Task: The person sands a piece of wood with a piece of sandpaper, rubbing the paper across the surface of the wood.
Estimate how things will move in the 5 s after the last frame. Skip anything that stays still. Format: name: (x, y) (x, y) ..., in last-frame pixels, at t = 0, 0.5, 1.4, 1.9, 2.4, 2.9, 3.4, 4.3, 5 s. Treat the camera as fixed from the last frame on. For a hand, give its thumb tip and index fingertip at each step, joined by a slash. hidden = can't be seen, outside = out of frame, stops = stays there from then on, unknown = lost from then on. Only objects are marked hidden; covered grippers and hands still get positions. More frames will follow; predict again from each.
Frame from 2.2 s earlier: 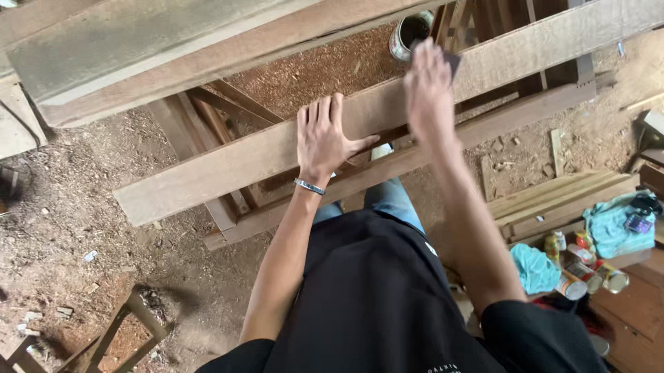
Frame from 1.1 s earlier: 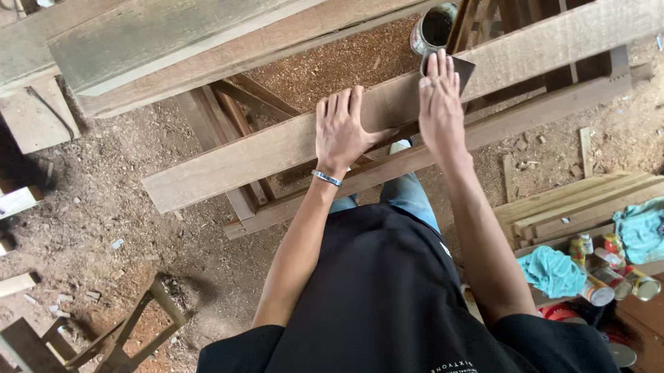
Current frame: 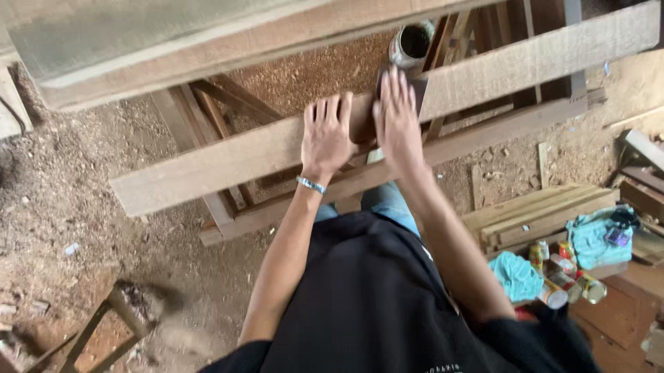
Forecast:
dark square piece of sandpaper: (403, 92) (458, 65) (439, 70) (441, 60) (442, 60) (445, 59) (442, 66) (452, 88) (456, 74)
left hand: (362, 145)/(348, 95) (371, 142)/(346, 90) (369, 143)/(346, 92) (375, 139)/(350, 90) stops
right hand: (377, 108)/(388, 78) (437, 71)/(447, 50) (422, 77)/(429, 53) (428, 65)/(434, 39) (433, 70)/(437, 45) (434, 63)/(440, 35) (431, 70)/(438, 44) (433, 95)/(448, 71) (429, 80)/(450, 54)

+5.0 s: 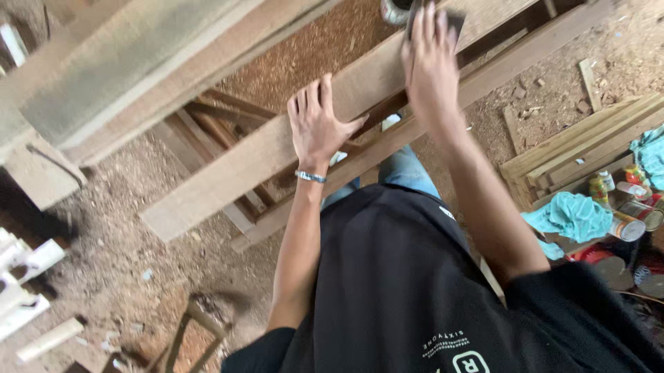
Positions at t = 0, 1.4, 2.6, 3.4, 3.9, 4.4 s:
dark square piece of sandpaper: (436, 24) (449, 25) (409, 73) (394, 92) (412, 82) (416, 77)
right hand: (406, 39)/(424, 4) (423, 33)/(439, 5) (385, 89)/(390, 59) (385, 108)/(379, 81) (398, 94)/(399, 69) (401, 92)/(404, 64)

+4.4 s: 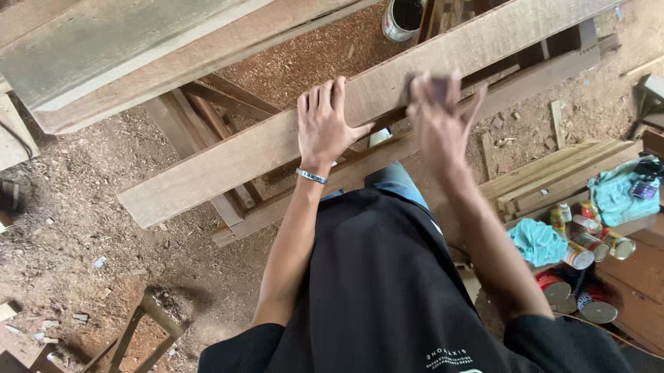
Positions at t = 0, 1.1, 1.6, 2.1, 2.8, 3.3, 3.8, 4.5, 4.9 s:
dark square piece of sandpaper: (432, 89) (424, 65) (386, 87) (379, 120) (423, 50) (452, 30) (479, 76) (403, 91) (440, 72)
left hand: (371, 125)/(338, 75) (368, 124)/(334, 74) (350, 123)/(336, 80) (347, 119)/(336, 84) (370, 127)/(337, 76) (374, 125)/(345, 76) (393, 106)/(356, 67) (414, 104)/(420, 78) (462, 85)/(452, 58)
right hand: (416, 101)/(421, 75) (399, 82)/(409, 52) (362, 107)/(369, 81) (361, 135)/(363, 109) (403, 70)/(411, 38) (447, 51)/(439, 30) (531, 66)/(490, 58) (549, 22)/(524, 30) outside/(507, 3)

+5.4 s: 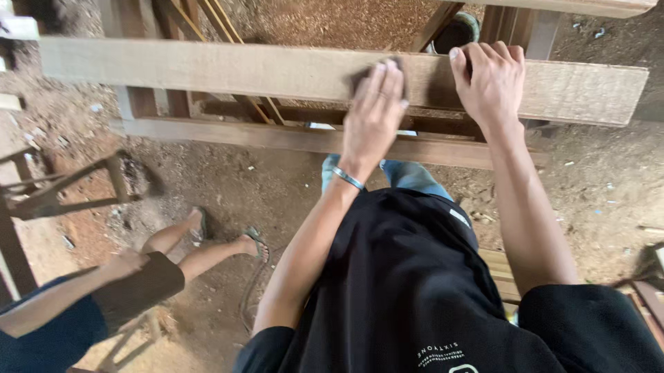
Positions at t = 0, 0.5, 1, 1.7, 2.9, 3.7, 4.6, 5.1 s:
dark square piece of sandpaper: (377, 81) (389, 85) (399, 95) (362, 61) (356, 80) (343, 69) (379, 76) (394, 71)
left hand: (398, 101)/(394, 74) (407, 101)/(406, 71) (412, 110)/(420, 84) (380, 81)/(382, 44) (373, 96)/(374, 68) (358, 78)/(358, 55) (392, 92)/(401, 65) (393, 98)/(402, 71)
right hand: (460, 51)/(468, 68) (468, 54)/(473, 58) (447, 64)/(467, 53) (441, 108)/(470, 41) (442, 112)/(465, 45) (441, 106)/(465, 41) stops

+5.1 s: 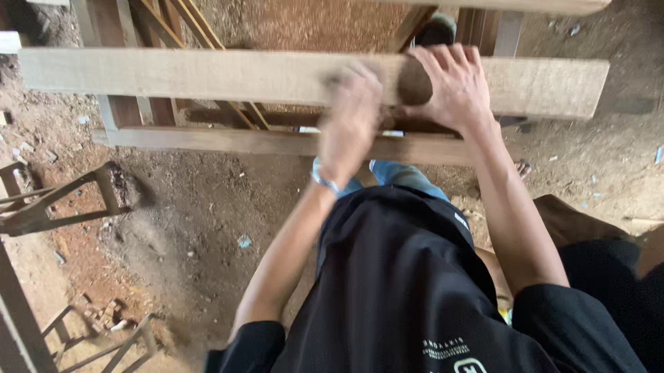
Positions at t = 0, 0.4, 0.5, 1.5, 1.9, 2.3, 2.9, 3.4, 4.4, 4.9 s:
dark square piece of sandpaper: (351, 83) (370, 95) (289, 74) (379, 92) (377, 93) (371, 80) (377, 83) (384, 64) (387, 59) (386, 68)
left hand: (353, 109)/(357, 82) (377, 112)/(376, 83) (320, 83)/(315, 57) (389, 111)/(391, 83) (395, 108)/(394, 79) (393, 102)/(390, 74) (402, 99)/(398, 73) (405, 86)/(403, 56) stops

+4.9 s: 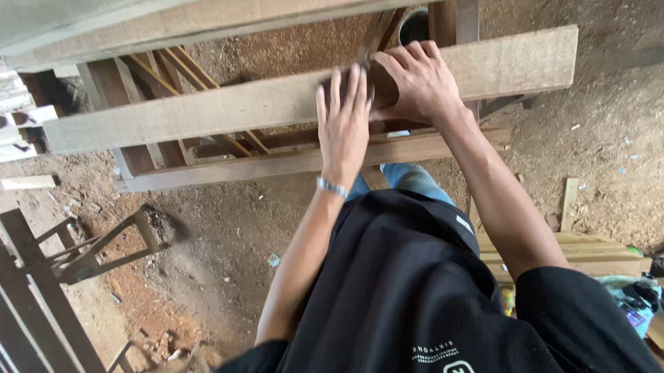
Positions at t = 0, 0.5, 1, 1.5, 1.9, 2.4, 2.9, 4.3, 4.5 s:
dark square piece of sandpaper: (347, 87) (347, 87) (347, 167) (417, 82) (393, 107) (367, 83) (357, 96) (362, 117) (364, 76)
left hand: (371, 101)/(361, 70) (365, 103)/(360, 83) (336, 162)/(347, 155) (351, 139)/(325, 73) (345, 127)/(328, 75) (344, 121)/(324, 73) (324, 103)/(321, 70) (339, 124)/(316, 70) (345, 127)/(315, 71)
right hand: (370, 122)/(378, 54) (376, 128)/(377, 63) (347, 173)/(348, 150) (414, 102)/(416, 74) (369, 119)/(386, 89) (349, 109)/(359, 78) (338, 116)/(348, 89) (345, 128)/(354, 101) (349, 94)/(357, 67)

